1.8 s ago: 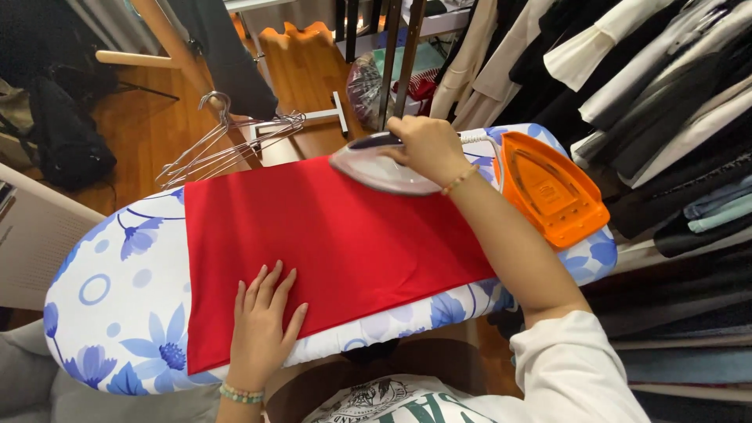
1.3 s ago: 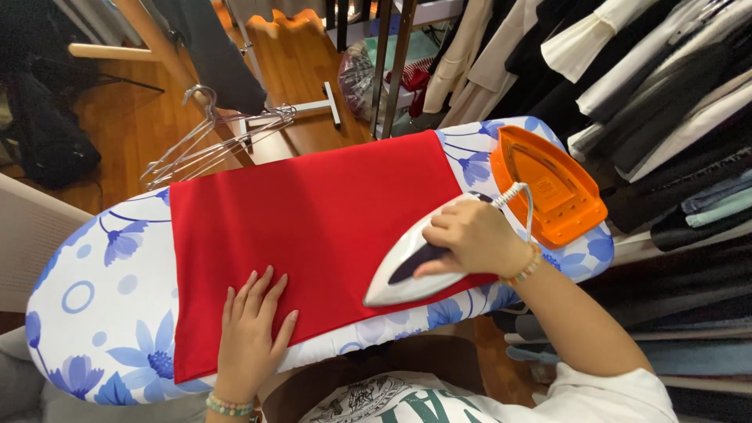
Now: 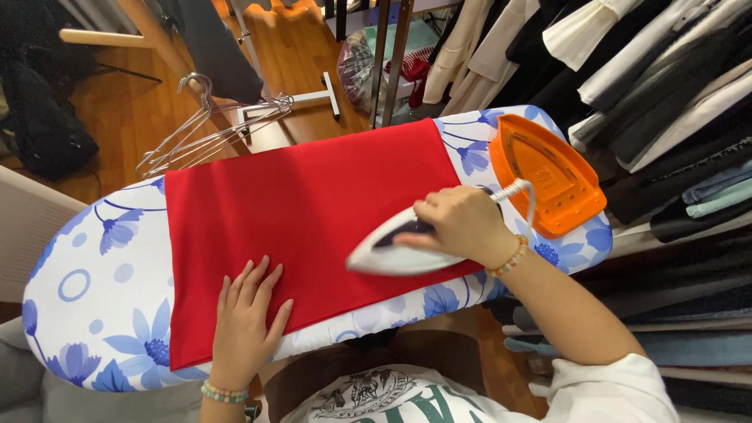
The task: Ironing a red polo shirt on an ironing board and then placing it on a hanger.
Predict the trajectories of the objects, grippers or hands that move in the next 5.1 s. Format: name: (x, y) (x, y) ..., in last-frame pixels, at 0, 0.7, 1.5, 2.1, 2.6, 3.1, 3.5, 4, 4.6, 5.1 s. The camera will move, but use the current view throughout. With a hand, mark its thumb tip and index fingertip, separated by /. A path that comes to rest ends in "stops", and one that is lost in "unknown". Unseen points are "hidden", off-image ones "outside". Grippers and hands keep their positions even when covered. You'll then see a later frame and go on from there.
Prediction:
white and purple steam iron: (417, 241) (453, 263) (520, 263) (490, 254) (527, 285) (538, 243) (466, 212) (458, 189) (465, 178) (464, 178)
left hand: (289, 301)/(280, 267) (289, 303)/(281, 269) (287, 305)/(280, 268) (287, 305)/(280, 271) (285, 304)/(293, 275) (393, 290)/(387, 264) (383, 298)/(392, 269) stops
right hand: (396, 244)/(435, 224) (431, 271)/(474, 256) (509, 259)/(554, 244) (506, 235)/(484, 199) (533, 279)/(536, 238) (554, 232)/(560, 196) (463, 182)/(463, 158) (455, 161)/(453, 138) (465, 149)/(464, 131) (464, 149)/(465, 131)

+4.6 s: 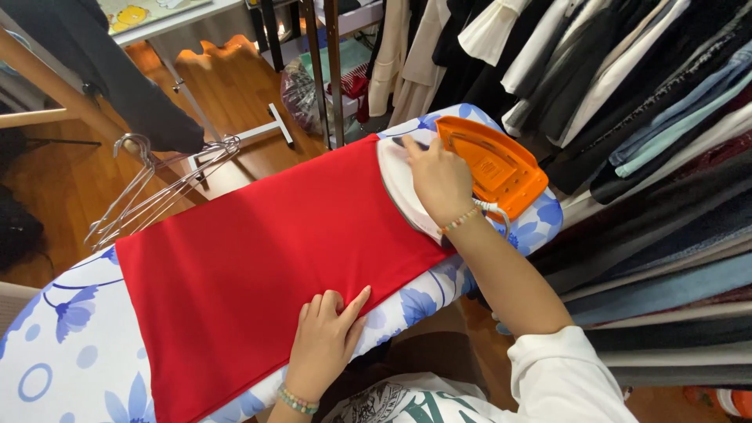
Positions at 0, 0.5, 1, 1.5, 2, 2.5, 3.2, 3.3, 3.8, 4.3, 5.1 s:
white and purple steam iron: (417, 182) (416, 182) (477, 253) (475, 222) (364, 177) (404, 252) (392, 190) (387, 193) (430, 263) (347, 217) (385, 296)
left hand: (362, 317)/(365, 288) (362, 319)/(365, 288) (361, 321)/(364, 289) (361, 320)/(363, 290) (360, 323)/(358, 289) (334, 330)/(315, 293) (311, 345)/(298, 316) (302, 348)/(298, 315) (186, 401)/(179, 354) (153, 403)/(167, 377) (157, 405)/(165, 376)
right hand: (411, 156)/(407, 139) (409, 156)/(407, 139) (474, 235)/(470, 199) (467, 206)/(480, 182) (332, 175)/(362, 155) (387, 239)/(409, 242) (372, 151)/(394, 165) (370, 158)/(390, 170) (426, 243)/(442, 253) (327, 179)/(351, 193) (375, 273)/(394, 283)

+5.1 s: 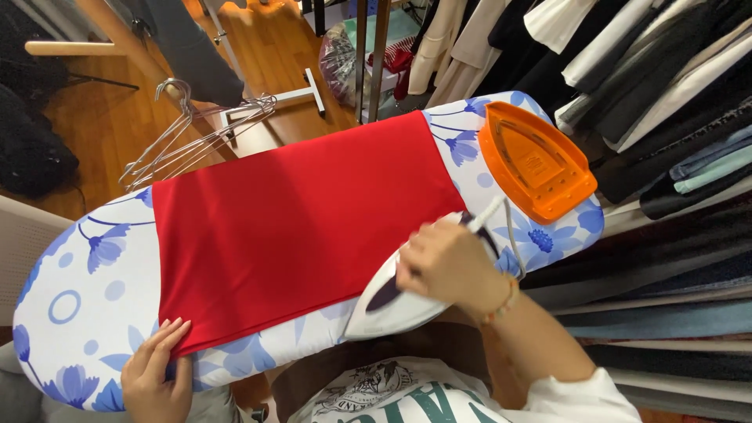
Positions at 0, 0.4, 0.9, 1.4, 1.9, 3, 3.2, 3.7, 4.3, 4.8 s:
white and purple steam iron: (411, 282) (367, 218) (403, 272) (438, 287) (452, 258) (354, 272) (412, 261) (480, 271) (506, 251) (379, 263)
left hand: (175, 350)/(186, 324) (178, 349)/(187, 325) (179, 350)/(187, 326) (182, 349)/(189, 325) (179, 349)/(190, 327) (174, 355)/(187, 332) (171, 354)/(186, 331) (171, 355)/(186, 331) (171, 355)/(177, 344) (167, 367)/(173, 351)
right hand: (404, 257)/(423, 270) (344, 186)/(366, 199) (395, 266)/(413, 278) (450, 268)/(456, 276) (456, 236)/(474, 254) (335, 256)/(351, 266) (410, 240)/(422, 256) (490, 244)/(504, 268) (533, 213)/(530, 230) (368, 236)/(385, 256)

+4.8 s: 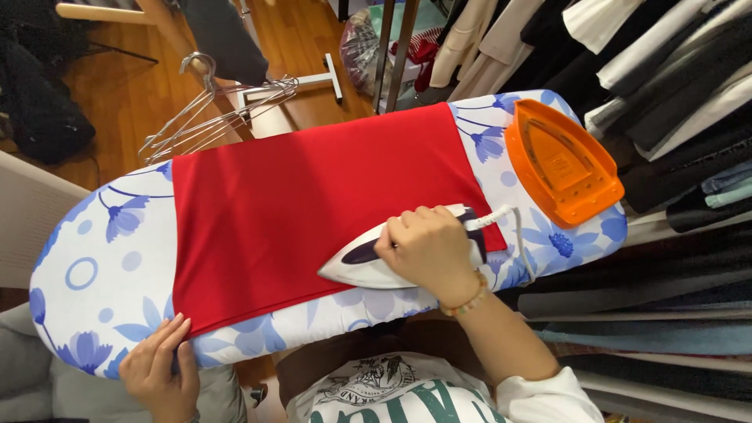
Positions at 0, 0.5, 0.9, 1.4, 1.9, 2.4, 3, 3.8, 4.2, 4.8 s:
white and purple steam iron: (399, 253) (479, 237) (440, 246) (466, 246) (503, 190) (439, 187) (447, 256) (308, 231) (307, 241) (258, 237)
left hand: (181, 338)/(187, 323) (175, 338)/(187, 323) (174, 341)/(185, 326) (173, 342)/(187, 327) (170, 342)/(184, 326) (170, 344)/(184, 327) (171, 344)/(187, 327) (175, 348)/(190, 327) (177, 349)/(189, 327) (132, 340)/(126, 319)
right hand: (390, 224)/(406, 246) (485, 204)/(493, 228) (441, 218)/(453, 238) (470, 219)/(481, 246) (543, 141)/(552, 175) (433, 149)/(450, 171) (446, 217)/(468, 239) (280, 212)/(306, 213) (278, 199)/(307, 207) (216, 213)/(245, 221)

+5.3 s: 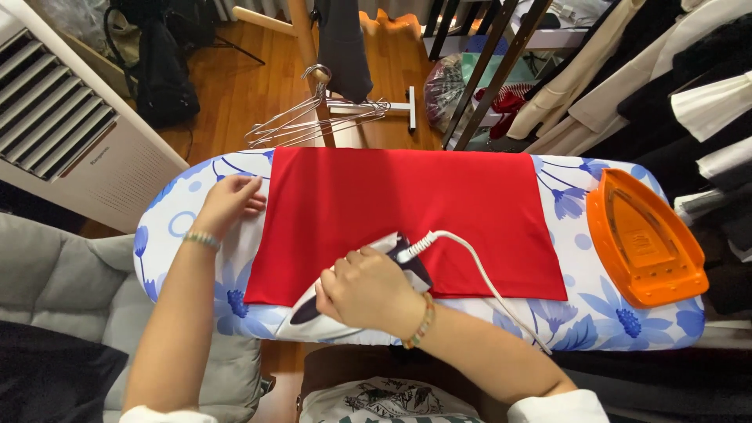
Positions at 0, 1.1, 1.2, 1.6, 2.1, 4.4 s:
white and purple steam iron: (353, 296) (696, 250) (696, 248) (652, 230) (674, 238) (674, 238)
red polo shirt: (402, 223) (402, 223) (402, 223) (402, 223) (398, 219) (396, 272)
left hand: (263, 176)/(256, 184) (336, 265)/(347, 229) (337, 264)/(347, 229) (337, 267)/(346, 231) (270, 289)/(296, 266) (319, 395)/(329, 394)
right hand: (320, 289)/(342, 288) (691, 223)/(744, 250) (685, 212)/(741, 242) (646, 186)/(689, 200) (535, 261)/(546, 283) (540, 391)/(544, 397)

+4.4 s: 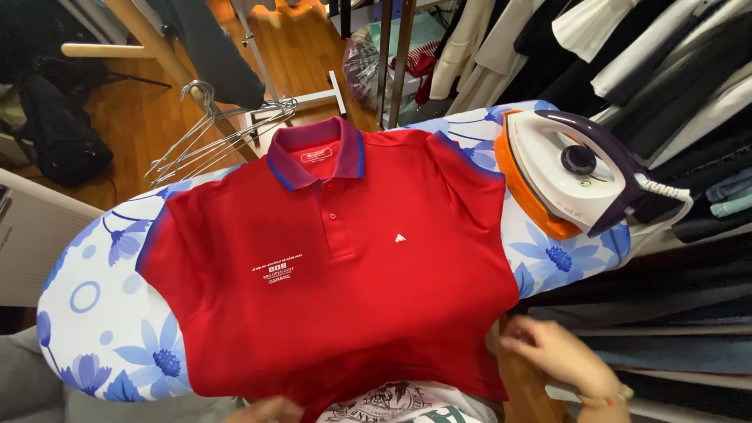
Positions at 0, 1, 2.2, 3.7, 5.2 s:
left hand: (290, 419)/(302, 413) (206, 246)/(194, 219) (149, 242)/(114, 220) (184, 166)/(174, 150) (200, 141)/(199, 140)
right hand: (500, 344)/(506, 347) (435, 164)/(448, 129) (360, 174)/(349, 140) (347, 181)/(334, 157) (346, 178)/(337, 155)

